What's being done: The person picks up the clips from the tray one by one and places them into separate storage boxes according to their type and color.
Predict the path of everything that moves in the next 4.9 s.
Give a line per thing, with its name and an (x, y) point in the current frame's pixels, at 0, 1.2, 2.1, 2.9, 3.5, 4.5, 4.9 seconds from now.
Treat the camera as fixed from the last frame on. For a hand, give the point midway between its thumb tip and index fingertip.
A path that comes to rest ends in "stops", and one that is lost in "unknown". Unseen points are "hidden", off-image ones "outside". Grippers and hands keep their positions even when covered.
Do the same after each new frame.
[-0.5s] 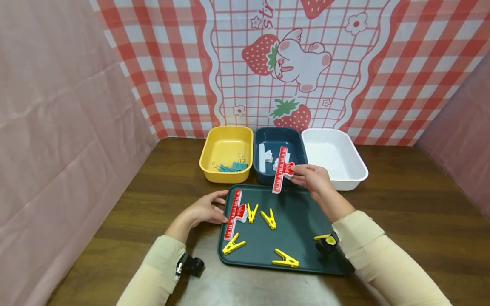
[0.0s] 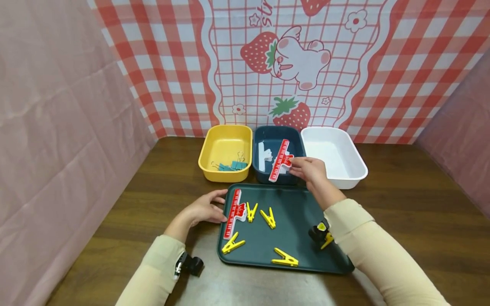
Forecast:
right hand: (295, 160) (296, 153) (293, 163) (279, 177) (261, 185) (249, 200) (243, 206)

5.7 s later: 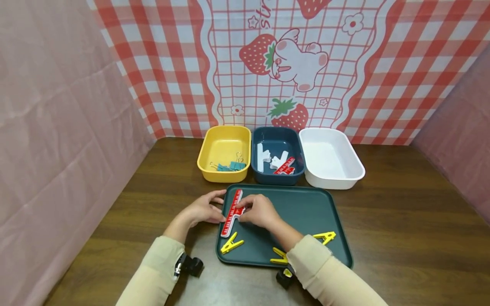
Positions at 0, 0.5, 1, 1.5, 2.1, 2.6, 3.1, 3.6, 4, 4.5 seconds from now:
red and white bag clip: (234, 212) (234, 212) (235, 206) (240, 199) (249, 191) (257, 186) (267, 177) (269, 170) (274, 164) (279, 158)
right hand: (242, 213) (244, 211) (246, 206) (250, 199) (259, 191) (267, 186) (276, 179) (277, 172) (281, 165) (284, 161)

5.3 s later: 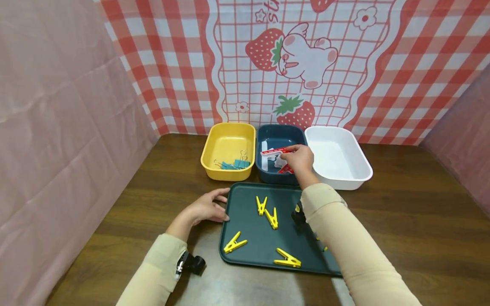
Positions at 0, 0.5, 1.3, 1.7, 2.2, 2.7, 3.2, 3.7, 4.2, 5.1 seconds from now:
red and white bag clip: (279, 152) (289, 155) stops
right hand: (288, 153) (290, 150) (294, 155) (293, 160) (288, 169) (287, 181) (281, 199) (274, 213) (275, 216) (281, 206)

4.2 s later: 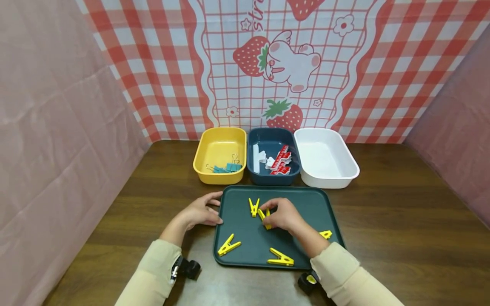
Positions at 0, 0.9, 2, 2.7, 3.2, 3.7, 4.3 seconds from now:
yellow clothespin: (266, 219) (270, 212) (286, 194) (297, 183) (307, 174) (315, 164) (317, 158)
right hand: (267, 216) (272, 206) (290, 188) (301, 178) (311, 170) (318, 160) (321, 153)

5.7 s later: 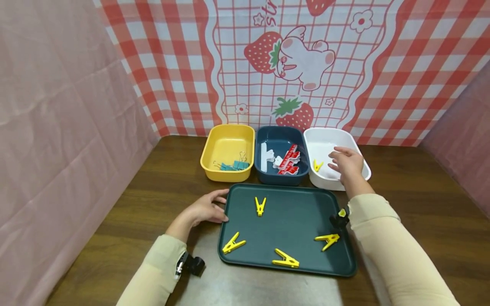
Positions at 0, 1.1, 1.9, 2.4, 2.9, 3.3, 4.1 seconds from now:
right hand: (335, 151) (319, 159) (298, 173) (286, 183) (269, 196) (261, 205) (261, 205)

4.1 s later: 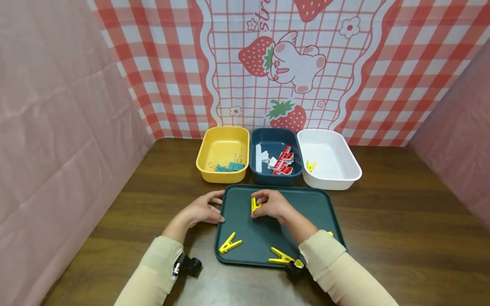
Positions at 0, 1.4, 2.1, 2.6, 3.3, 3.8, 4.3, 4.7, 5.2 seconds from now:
yellow clothespin: (255, 205) (276, 190) (294, 184) (309, 176) (324, 167) (325, 162) (321, 166) stops
right hand: (257, 205) (279, 188) (296, 182) (311, 175) (325, 165) (325, 161) (330, 153) (333, 151) (331, 158)

